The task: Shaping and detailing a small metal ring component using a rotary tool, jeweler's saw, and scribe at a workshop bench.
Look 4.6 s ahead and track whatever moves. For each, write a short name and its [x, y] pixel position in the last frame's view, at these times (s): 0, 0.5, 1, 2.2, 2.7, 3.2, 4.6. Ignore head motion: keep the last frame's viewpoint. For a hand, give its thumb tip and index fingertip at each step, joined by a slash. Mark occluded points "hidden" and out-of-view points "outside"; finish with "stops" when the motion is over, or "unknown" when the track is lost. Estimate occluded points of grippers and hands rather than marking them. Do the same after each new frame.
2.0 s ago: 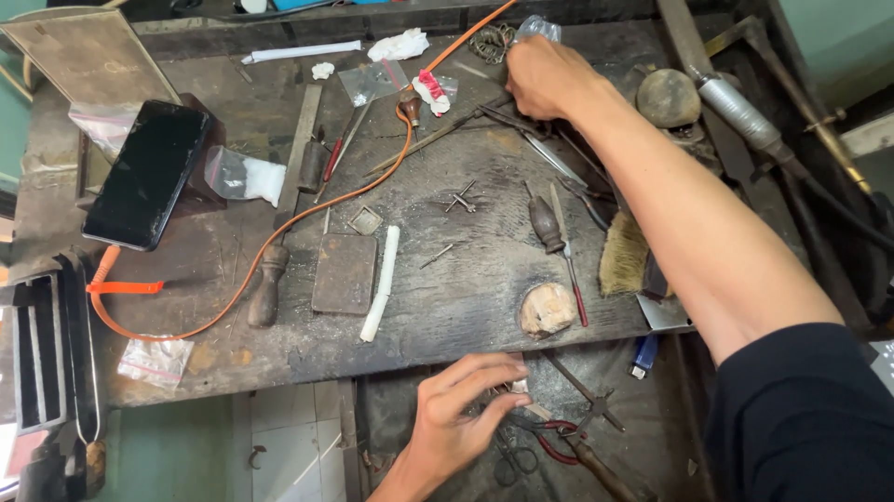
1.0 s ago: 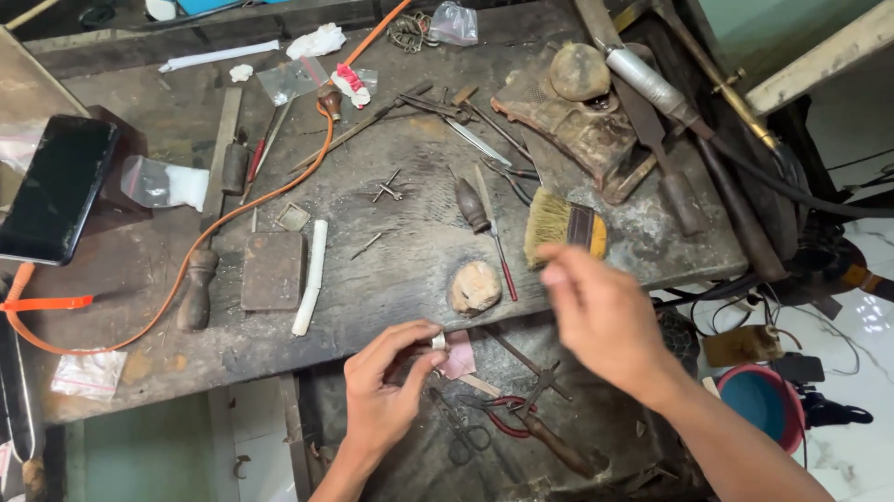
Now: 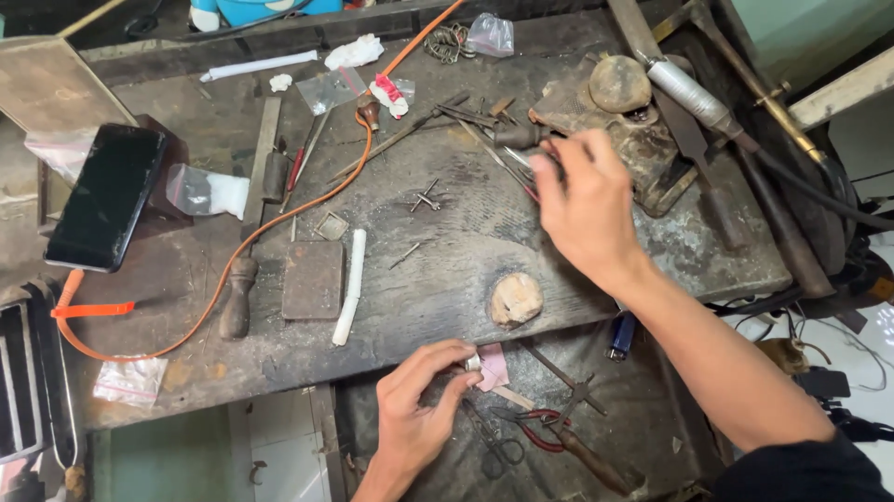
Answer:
small silver ring: [472, 363] [508, 264] [525, 270] stops
thin needle file with dark red handle: [550, 151] [579, 281] hidden [612, 314] [569, 341] [546, 287] [595, 281]
left hand: [478, 371]/[472, 357] [507, 272]/[512, 250] [519, 273]/[524, 272] [523, 278]/[515, 284] [521, 277]/[508, 286] [519, 276]/[506, 287] [525, 276]/[515, 285]
right hand: [535, 162]/[545, 148] [567, 274]/[560, 278] [570, 284]/[582, 285] [567, 295]/[582, 298] [539, 316]/[550, 317] [553, 302]/[558, 306] [567, 276]/[565, 275]

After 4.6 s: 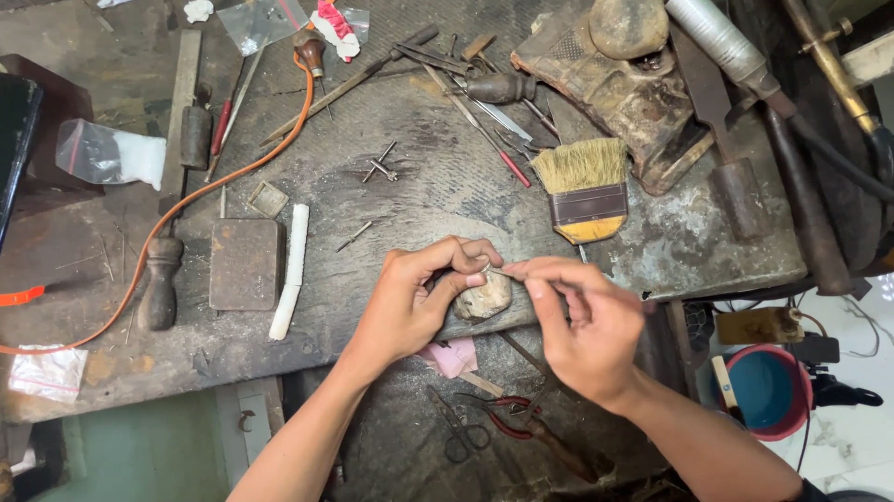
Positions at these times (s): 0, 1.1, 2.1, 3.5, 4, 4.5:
thin needle file with dark red handle: [566, 283] [516, 284] [523, 347] [597, 288] [585, 253] [564, 241]
left hand: [483, 274]/[472, 284] [482, 274]/[468, 284] [477, 270]/[465, 283] [489, 276]/[475, 260] [489, 288]/[459, 253] [474, 274]/[466, 249]
right hand: [533, 276]/[530, 274] [530, 296]/[521, 289] [493, 315]/[500, 304] [558, 278]/[552, 271] [547, 264]/[545, 251] [523, 254]/[521, 240]

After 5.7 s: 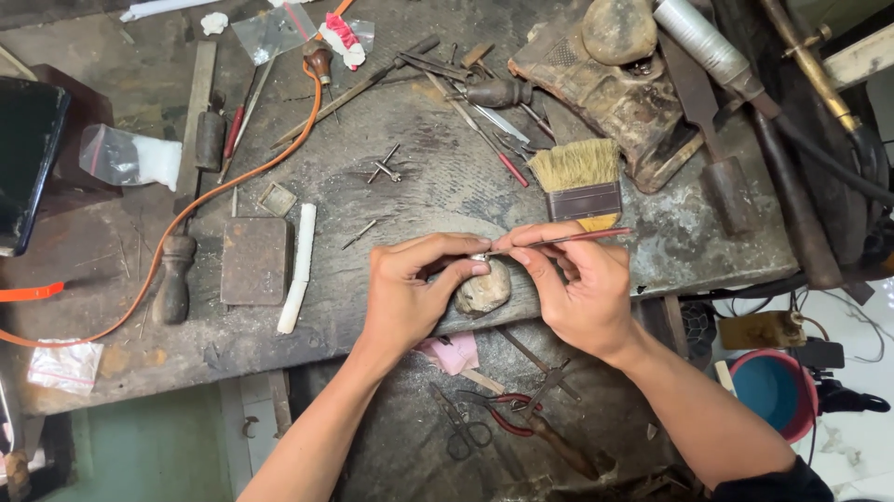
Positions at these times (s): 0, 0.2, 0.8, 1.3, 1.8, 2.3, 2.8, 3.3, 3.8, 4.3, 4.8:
thin needle file with dark red handle: [559, 240] [556, 242] [567, 252] [566, 257] [567, 252] [572, 262] [572, 248] [560, 232] [556, 234] [560, 234] [561, 256]
left hand: [489, 262]/[487, 248] [485, 265]/[483, 243] [487, 261]/[484, 246] [484, 259]/[482, 248] [484, 259]/[481, 247] [465, 240]/[485, 224] [476, 254]/[477, 230] [485, 257]/[489, 241] [489, 259]/[490, 245] [487, 257]/[489, 243] [480, 255]/[481, 240]
right hand: [516, 243]/[516, 240] [511, 244]/[512, 241] [518, 254]/[524, 254] [520, 259]/[530, 259] [526, 259]/[535, 257] [527, 255]/[527, 250] [530, 251]/[538, 244] [526, 246]/[532, 235] [519, 246]/[524, 236] [523, 244]/[528, 236] [523, 254]/[530, 256]

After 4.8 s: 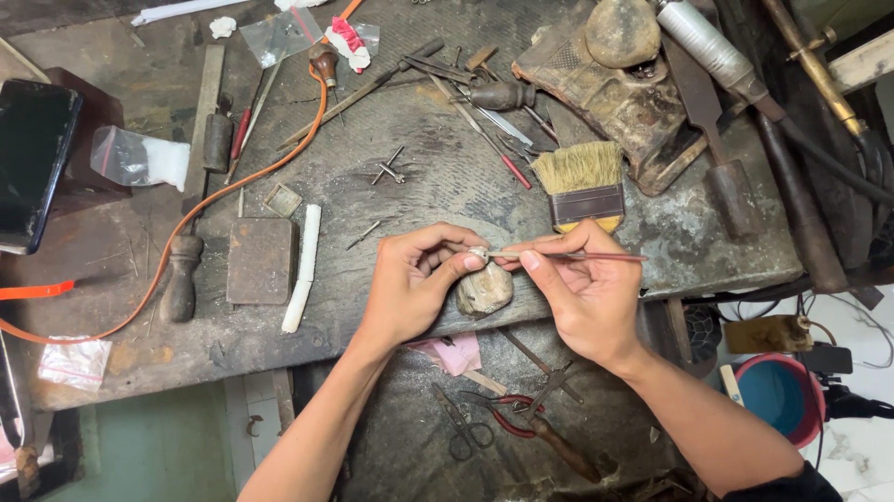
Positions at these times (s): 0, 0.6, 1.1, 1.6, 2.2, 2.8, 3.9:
thin needle file with dark red handle: [566, 255] [561, 266] [558, 272] [556, 273] [592, 262] [583, 262] [578, 258]
left hand: [485, 255]/[485, 240] [480, 253]/[481, 241] [477, 251]/[478, 240] [476, 251]/[477, 237] [482, 251]/[482, 230] [481, 252]/[480, 232] [478, 250]/[481, 216]
right hand: [528, 254]/[534, 255] [520, 261]/[528, 264] [518, 265]/[531, 271] [513, 266]/[527, 269] [541, 254]/[555, 253] stops

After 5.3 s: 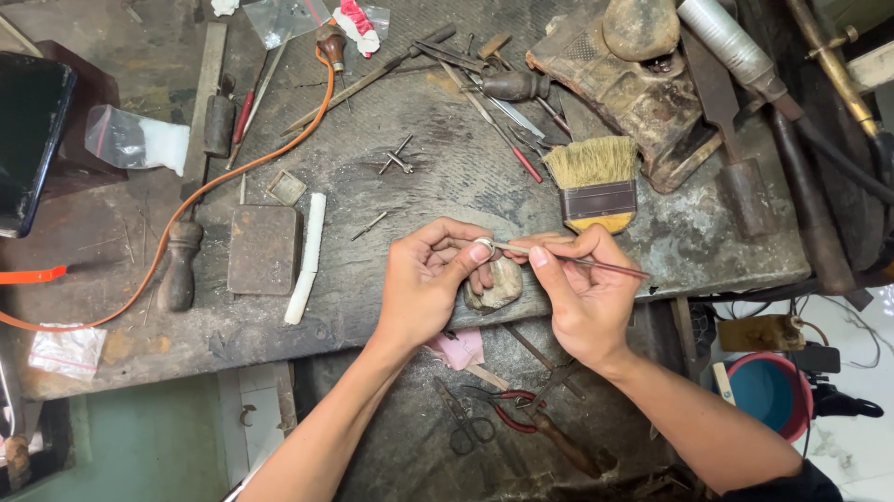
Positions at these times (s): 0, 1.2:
right hand: [532, 250]/[547, 260] [546, 236]/[559, 238]

